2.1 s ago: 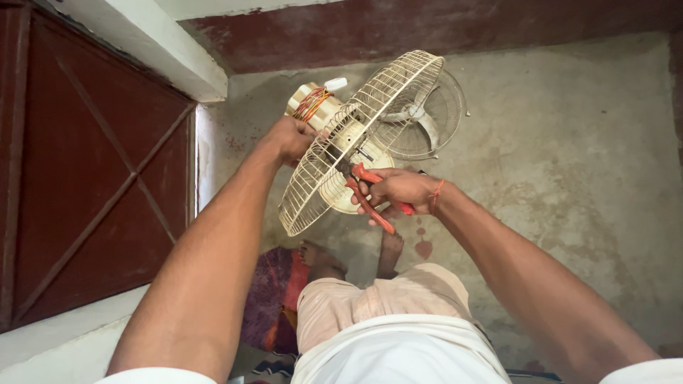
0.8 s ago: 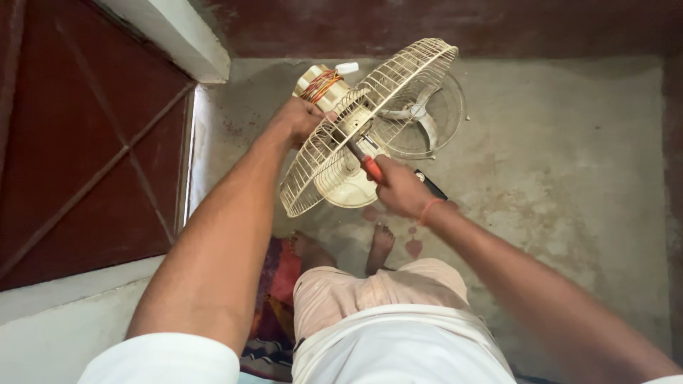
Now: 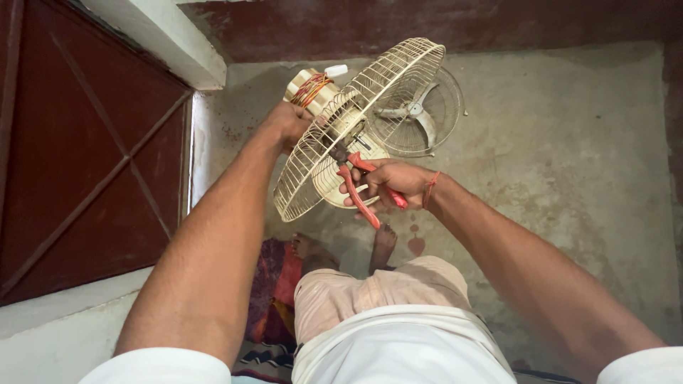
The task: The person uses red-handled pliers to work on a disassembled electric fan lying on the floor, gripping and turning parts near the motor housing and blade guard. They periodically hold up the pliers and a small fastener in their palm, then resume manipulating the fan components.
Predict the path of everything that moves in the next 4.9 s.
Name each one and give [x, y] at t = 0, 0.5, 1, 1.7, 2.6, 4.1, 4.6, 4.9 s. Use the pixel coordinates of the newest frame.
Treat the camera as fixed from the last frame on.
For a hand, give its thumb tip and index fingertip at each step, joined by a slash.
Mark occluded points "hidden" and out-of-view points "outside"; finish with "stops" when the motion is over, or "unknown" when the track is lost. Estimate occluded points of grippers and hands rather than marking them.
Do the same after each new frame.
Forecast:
red-handled pliers: [362, 183] [354, 162] [360, 163] [365, 175] [369, 172] [361, 179] [368, 173] [355, 158]
left hand: [326, 122]/[315, 128] [323, 126]/[314, 128] [315, 113]/[312, 125] [316, 118]/[323, 117] [315, 121]/[325, 118] stops
right hand: [368, 192]/[351, 178] [364, 181]/[361, 173] [370, 186]/[369, 176] [366, 177]/[349, 174] [375, 179]/[360, 172] [366, 190]/[350, 178] [369, 176]/[351, 167] [368, 178]/[365, 156]

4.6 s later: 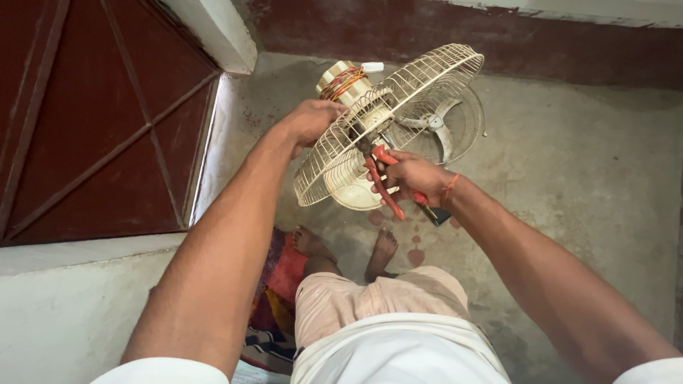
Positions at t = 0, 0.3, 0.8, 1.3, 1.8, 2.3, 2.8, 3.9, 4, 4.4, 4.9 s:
red-handled pliers: [385, 173] [375, 157] [397, 172] [404, 178] [316, 140] [276, 123] [303, 121] [348, 111] stops
left hand: [340, 118]/[352, 115] [341, 117]/[352, 116] [302, 72]/[317, 77] [417, 124]/[439, 151] [285, 83]/[343, 53] [279, 73]/[327, 74] [323, 117]/[334, 110] [354, 123]/[345, 118] stops
right hand: [387, 176]/[369, 165] [385, 178]/[385, 156] [399, 177]/[383, 166] [422, 147]/[388, 172] [549, 87]/[435, 54] [518, 101]/[427, 80] [375, 133]/[366, 140] [355, 125]/[354, 127] [361, 132]/[354, 127] [359, 145]/[359, 127] [363, 148]/[363, 131]

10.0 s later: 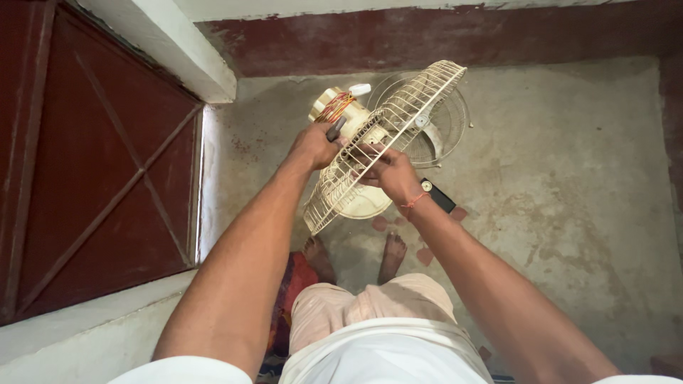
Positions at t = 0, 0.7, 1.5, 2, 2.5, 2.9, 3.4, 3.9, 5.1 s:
red-handled pliers: [335, 130] [335, 130] [336, 129] [335, 130] [335, 130] [337, 130] [337, 131] [338, 130] [391, 195]
left hand: [345, 140]/[337, 135] [346, 141]/[338, 136] [346, 140]/[337, 137] [345, 140]/[338, 134] [346, 141]/[337, 136] [348, 141]/[338, 138] [348, 142]/[339, 137] [348, 141]/[339, 139] [306, 109]/[438, 114]
right hand: [369, 164]/[361, 147] [366, 167]/[357, 152] [368, 163]/[362, 148] [365, 165]/[357, 152] [363, 157]/[353, 159] [354, 146]/[345, 148] [355, 147]/[347, 149] [359, 151]/[351, 153] [596, 135]/[479, 91]

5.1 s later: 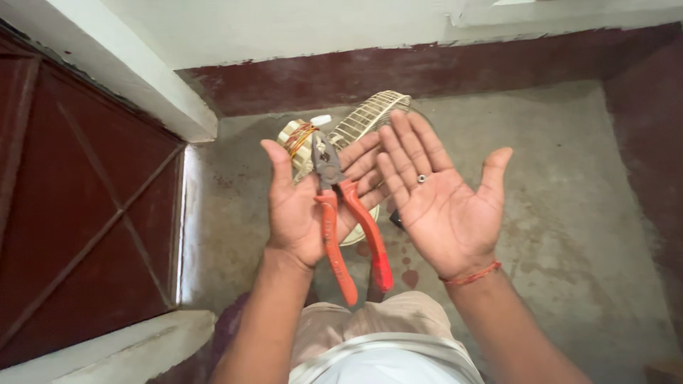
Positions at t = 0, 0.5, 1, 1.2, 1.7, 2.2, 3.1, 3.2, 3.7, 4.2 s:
red-handled pliers: [345, 211] [381, 217] [403, 230] [418, 227] [472, 202] [475, 196] [508, 197] [516, 199] [486, 211] [429, 226]
small metal nut: [422, 179] [446, 186] [464, 202] [479, 197] [550, 164] [546, 144] [578, 137] [580, 137] [524, 161] [448, 198]
left hand: [261, 139]/[379, 136] [299, 152]/[412, 145] [323, 168]/[432, 160] [339, 168]/[446, 156] [383, 168]/[481, 121] [383, 189]/[460, 116] [426, 222]/[480, 127] [439, 229]/[485, 132] [426, 248]/[452, 163] [387, 251]/[407, 195]
right hand: [513, 146]/[410, 115] [545, 152]/[435, 122] [569, 179]/[458, 140] [580, 174]/[470, 136] [636, 117]/[523, 104] [609, 80]/[501, 89] [602, 60]/[508, 92] [598, 58]/[508, 95] [535, 96]/[469, 131] [456, 154]/[415, 176]

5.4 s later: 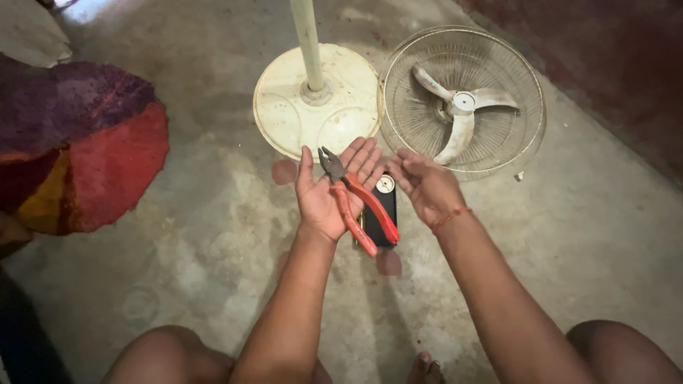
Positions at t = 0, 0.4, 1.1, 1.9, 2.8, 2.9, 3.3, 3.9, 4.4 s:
red-handled pliers: [353, 196] [353, 228] [351, 233] [355, 92] hidden hidden hidden hidden hidden
left hand: [301, 148]/[363, 137] [336, 194]/[357, 177] [317, 195]/[352, 185] outside unknown
right hand: [409, 164]/[400, 154] [415, 182]/[383, 195] [449, 182]/[393, 169] outside unknown

